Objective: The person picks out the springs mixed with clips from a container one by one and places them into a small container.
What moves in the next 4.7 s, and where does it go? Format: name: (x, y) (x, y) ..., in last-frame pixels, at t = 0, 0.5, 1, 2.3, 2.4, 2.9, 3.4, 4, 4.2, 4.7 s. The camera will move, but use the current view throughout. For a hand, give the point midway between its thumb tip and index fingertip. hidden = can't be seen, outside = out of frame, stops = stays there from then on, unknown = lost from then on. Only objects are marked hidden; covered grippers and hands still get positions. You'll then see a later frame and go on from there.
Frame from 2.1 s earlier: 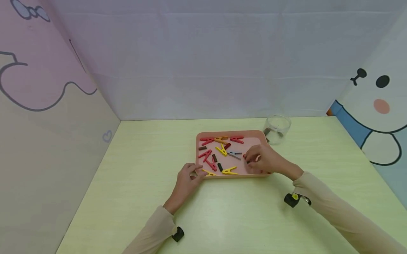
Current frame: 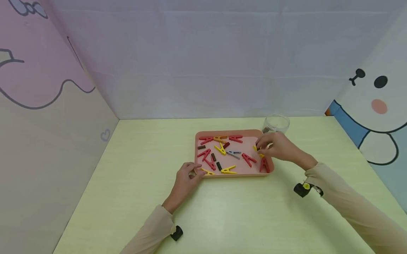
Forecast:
dark spring: (259, 148) (261, 144) (263, 139) (273, 127) (274, 127) (277, 124) (279, 123) (279, 125) (273, 133) (273, 133)
right hand: (257, 151) (259, 147) (261, 142) (271, 130) (271, 129) (274, 126) stops

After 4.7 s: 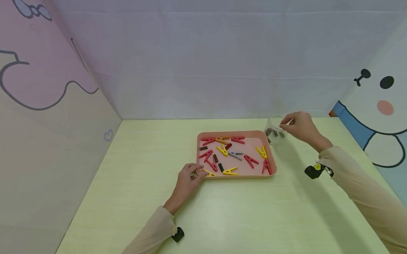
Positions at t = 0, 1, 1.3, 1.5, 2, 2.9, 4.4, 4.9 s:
right hand: (279, 126) (271, 130) (266, 131) (264, 133) (257, 136) (245, 144) (227, 155) (224, 158)

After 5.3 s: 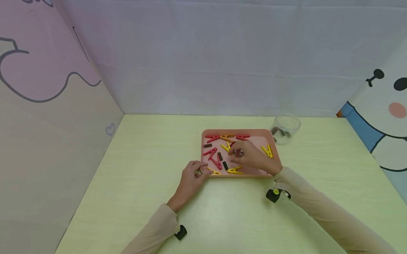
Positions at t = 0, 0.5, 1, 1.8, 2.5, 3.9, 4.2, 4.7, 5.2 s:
right hand: (228, 159) (226, 161) (224, 163) (221, 167) (222, 167) (221, 167) (221, 166) (223, 165) (226, 162)

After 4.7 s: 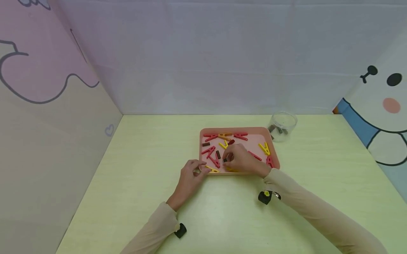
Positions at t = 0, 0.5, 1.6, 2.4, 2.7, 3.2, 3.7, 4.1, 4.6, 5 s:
black spring: (225, 160) (228, 158) (235, 153) (241, 149) (244, 146) (249, 143) (252, 141) (255, 138) (260, 134) (263, 131)
right hand: (221, 163) (224, 160) (231, 155) (239, 152) (241, 149) (245, 146) (249, 143) (253, 141) (257, 137) (260, 133)

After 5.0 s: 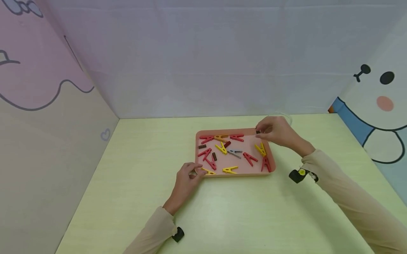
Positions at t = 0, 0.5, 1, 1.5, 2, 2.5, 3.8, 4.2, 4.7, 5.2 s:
black spring: (258, 132) (264, 128) (267, 125) (271, 121) (273, 119) (274, 119) hidden hidden hidden hidden
right hand: (255, 135) (261, 130) (265, 127) (268, 123) (271, 121) (271, 121) (272, 119) (269, 123) (264, 126) (257, 128)

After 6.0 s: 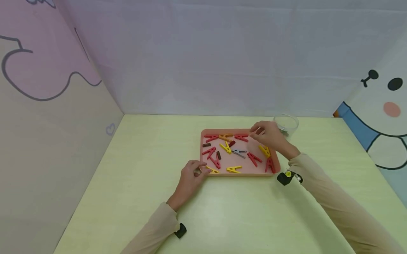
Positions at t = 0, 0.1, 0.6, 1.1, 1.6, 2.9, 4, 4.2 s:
right hand: (250, 134) (248, 135) (242, 139) (238, 142) (234, 142) (231, 144) stops

